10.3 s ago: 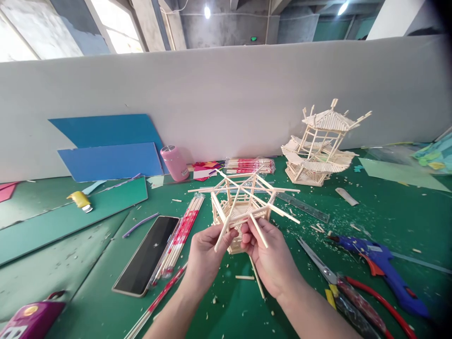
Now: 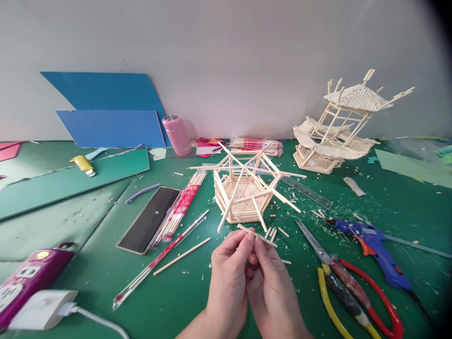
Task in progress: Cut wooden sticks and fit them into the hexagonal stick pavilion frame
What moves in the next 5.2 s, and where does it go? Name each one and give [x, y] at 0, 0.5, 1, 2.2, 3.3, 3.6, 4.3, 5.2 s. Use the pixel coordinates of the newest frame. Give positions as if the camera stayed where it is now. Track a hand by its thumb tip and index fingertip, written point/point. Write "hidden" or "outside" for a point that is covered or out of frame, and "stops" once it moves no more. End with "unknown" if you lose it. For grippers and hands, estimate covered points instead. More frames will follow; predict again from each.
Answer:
short wooden stick: [257, 235] [265, 223] [256, 219] [238, 194] [239, 196] [238, 196] hidden hidden
left hand: [254, 235]/[257, 245] [249, 240]/[246, 234] [236, 215]/[239, 207] [232, 203]/[239, 200] [236, 208]/[239, 208] stops
right hand: [259, 237]/[252, 243] [263, 224]/[260, 227] [256, 216]/[252, 222] [248, 186]/[247, 193] stops

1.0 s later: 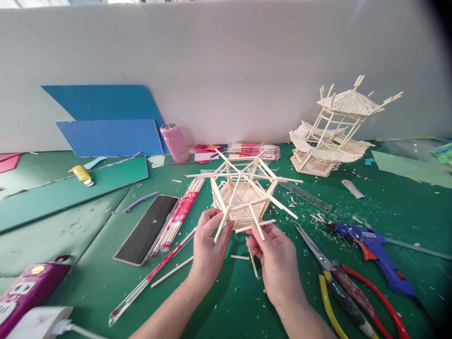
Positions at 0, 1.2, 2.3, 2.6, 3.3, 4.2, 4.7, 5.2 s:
short wooden stick: [254, 226] [235, 202] [235, 204] [234, 204] hidden hidden hidden hidden
left hand: [234, 223]/[237, 214] [229, 211]/[236, 208] [233, 216]/[236, 216] stops
right hand: [254, 224]/[250, 229] [244, 194]/[243, 201] stops

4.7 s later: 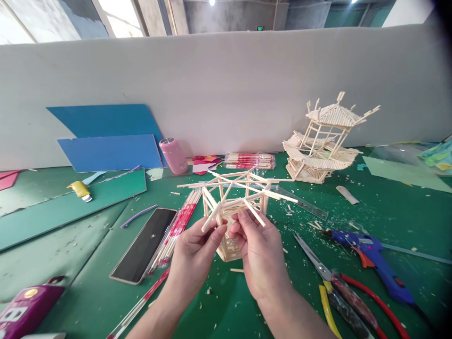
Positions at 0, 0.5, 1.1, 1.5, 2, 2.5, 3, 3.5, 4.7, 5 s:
right hand: [240, 208]/[240, 217] [242, 207]/[240, 216] [241, 208]/[240, 217] [241, 207]/[241, 214] [241, 208]/[240, 214] [241, 209]/[240, 214] [241, 208]/[240, 214] [240, 208]/[241, 213] [229, 209]/[230, 216] [226, 207]/[227, 217]

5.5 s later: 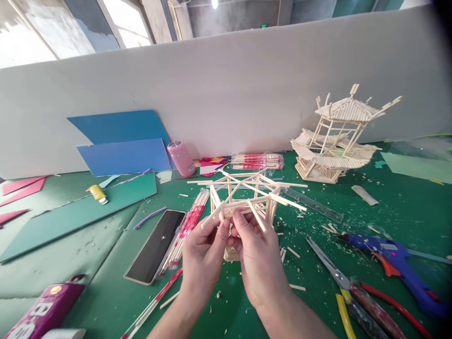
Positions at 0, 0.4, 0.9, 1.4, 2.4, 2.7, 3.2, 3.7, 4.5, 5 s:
left hand: [232, 223]/[236, 235] [232, 224]/[238, 232] [233, 223]/[239, 231] [231, 224]/[231, 238] [230, 223]/[229, 241] [229, 219]/[228, 234] [227, 197]/[227, 210] [230, 192]/[229, 204] [228, 198]/[225, 216] [231, 210]/[231, 225]
right hand: [235, 210]/[234, 216] [235, 211]/[233, 216] [235, 211]/[234, 215] [235, 212]/[234, 222] [235, 211]/[234, 218] [234, 209]/[233, 220] [264, 211]/[261, 206] [255, 207]/[246, 199] [241, 201]/[233, 200] [237, 205]/[243, 218]

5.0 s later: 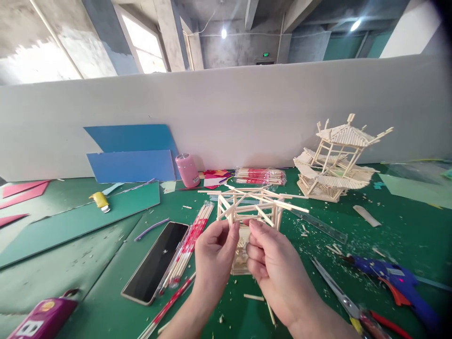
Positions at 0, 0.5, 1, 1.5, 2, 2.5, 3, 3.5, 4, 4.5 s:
left hand: [241, 225]/[240, 240] [245, 233]/[246, 241] [243, 233]/[246, 245] [243, 232]/[249, 238] [243, 232]/[248, 241] [243, 232]/[246, 243] [245, 231]/[247, 244] [244, 231]/[247, 241] [243, 230]/[246, 248] [236, 222]/[233, 238]
right hand: [249, 220]/[254, 234] [244, 221]/[246, 234] [244, 221]/[246, 238] [247, 219]/[246, 237] [246, 220]/[245, 237] [247, 220]/[247, 237] [243, 220]/[246, 233] [243, 221]/[246, 235] [243, 220]/[247, 235] [280, 229]/[273, 234]

